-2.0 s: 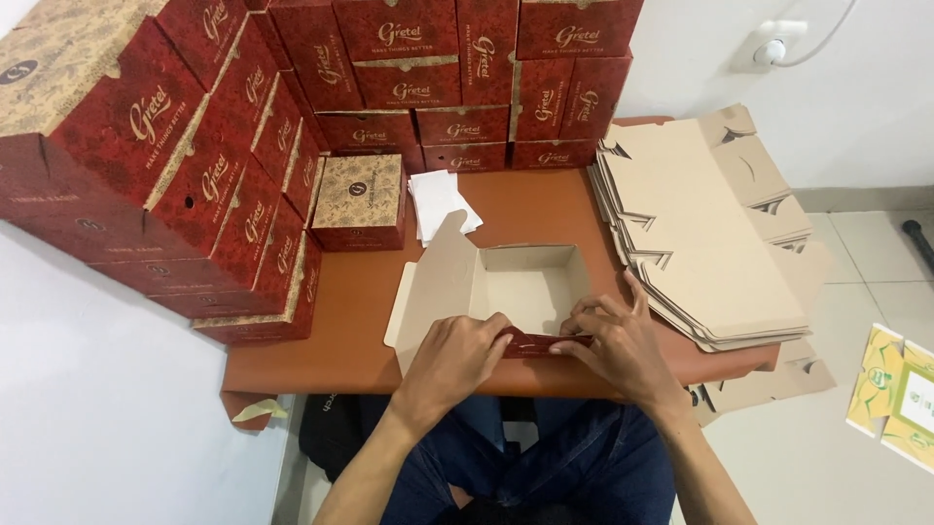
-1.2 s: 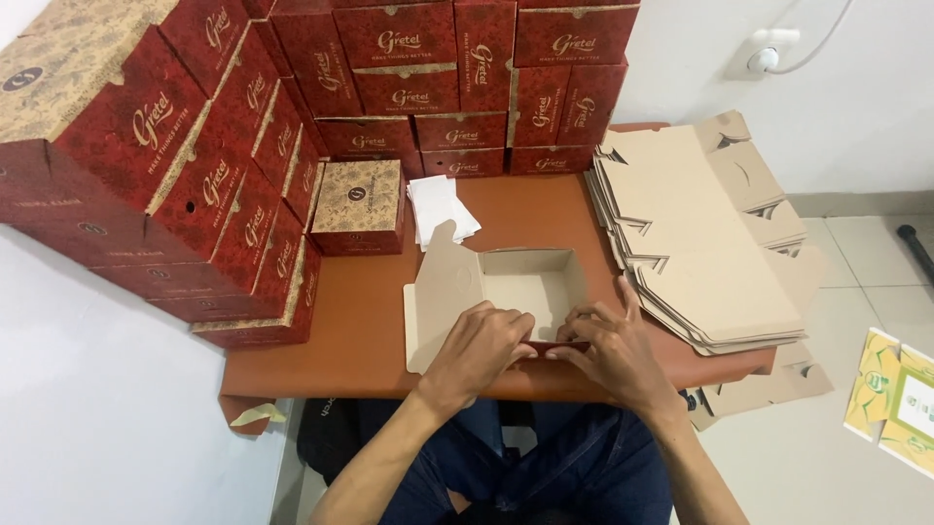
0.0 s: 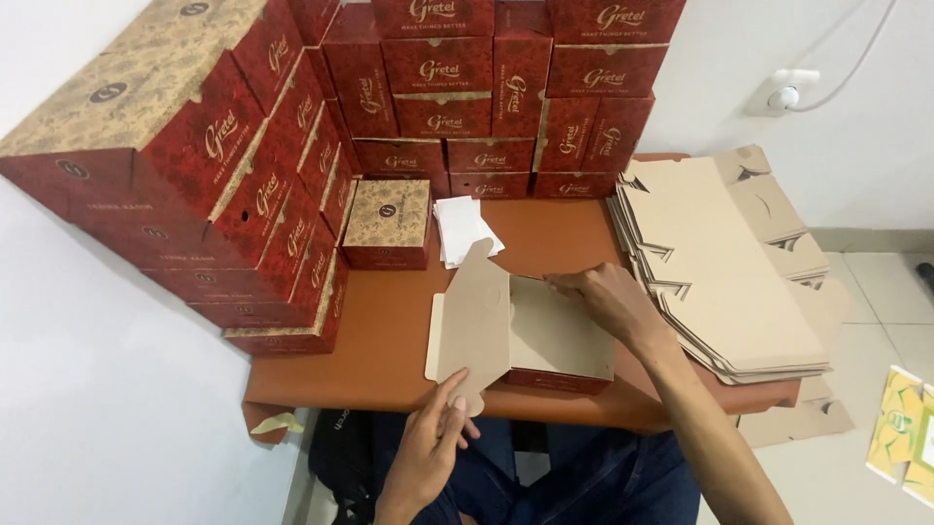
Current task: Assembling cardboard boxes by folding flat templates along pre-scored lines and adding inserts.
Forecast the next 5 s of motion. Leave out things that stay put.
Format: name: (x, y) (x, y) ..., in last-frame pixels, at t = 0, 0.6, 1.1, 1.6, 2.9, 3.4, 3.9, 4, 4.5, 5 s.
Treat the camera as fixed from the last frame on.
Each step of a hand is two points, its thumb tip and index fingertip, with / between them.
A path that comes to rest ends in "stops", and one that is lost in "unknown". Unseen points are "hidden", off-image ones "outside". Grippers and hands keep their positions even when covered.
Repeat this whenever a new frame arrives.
red cardboard box with patterned tan lid: (534, 331) (534, 330) (534, 332) (533, 333) (527, 329) (528, 305) (538, 298) (539, 298) (539, 305) (539, 313)
left hand: (461, 402)/(468, 372) (472, 414)/(461, 373) (473, 413)/(460, 369) (472, 412)/(460, 369) (463, 405)/(450, 349) (451, 281)/(485, 248) (471, 278)/(470, 238) (481, 283)/(476, 230) (483, 296)/(485, 245) (485, 317)/(490, 272)
right hand: (560, 290)/(547, 281) (553, 299)/(556, 283) (555, 294)/(555, 282) (546, 298)/(546, 281) (551, 285)/(542, 272) (577, 316)/(577, 301) (597, 266)/(602, 252) (588, 277)/(599, 234) (604, 294)/(598, 248) (584, 307)/(583, 257)

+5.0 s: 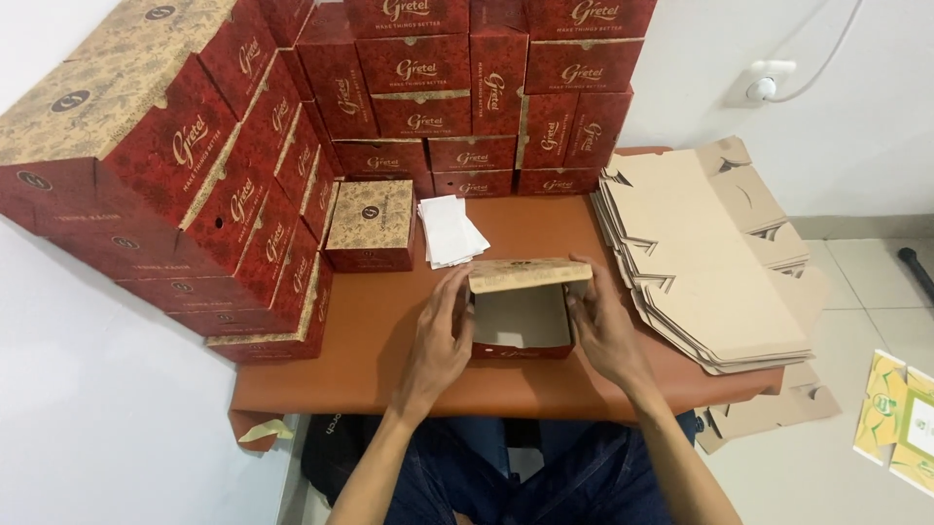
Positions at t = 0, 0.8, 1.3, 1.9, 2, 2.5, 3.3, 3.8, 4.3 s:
left hand: (470, 312)/(474, 266) (474, 332)/(478, 284) (481, 329)/(486, 296) (478, 338)/(482, 304) (479, 336)/(483, 302) (477, 339)/(481, 304) (492, 352)/(460, 299) (492, 353)/(486, 335) (488, 363)/(472, 322)
right hand: (568, 299)/(567, 249) (567, 342)/(562, 282) (562, 337)/(553, 295) (561, 339)/(551, 297) (561, 339)/(552, 297) (561, 335)/(551, 295) (569, 232)/(563, 248) (524, 304)/(515, 288) (484, 323)/(476, 301)

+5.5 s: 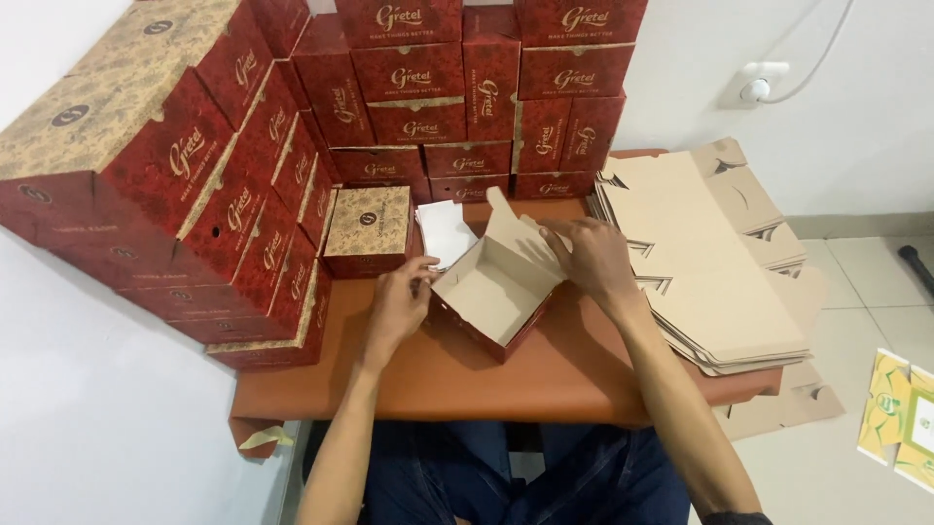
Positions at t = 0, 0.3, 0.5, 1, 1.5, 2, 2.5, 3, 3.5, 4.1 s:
red cardboard box with patterned tan lid: (499, 284) (545, 299) (543, 296) (544, 298) (542, 298) (545, 297) (528, 290) (530, 285) (530, 287) (520, 281)
white paper napkin: (445, 230) (445, 230) (445, 230) (446, 228) (442, 230) (434, 213) (530, 270) (513, 298) stops
left hand: (424, 290)/(441, 269) (441, 296)/(455, 281) (437, 278)/(441, 247) (438, 261)/(440, 258) (442, 260)/(439, 256) (416, 228)/(419, 223) (518, 306)/(527, 297) (487, 248)/(481, 249) (479, 206)/(474, 199) (454, 238)/(452, 198)
right hand: (548, 234)/(546, 227) (544, 221)/(559, 228) (554, 213)/(559, 243) (581, 219)/(560, 237) (546, 244)/(550, 251) (550, 268)/(554, 261) (550, 256)/(550, 249) (597, 213)/(594, 213) (603, 217)/(602, 204) (602, 249)/(619, 192)

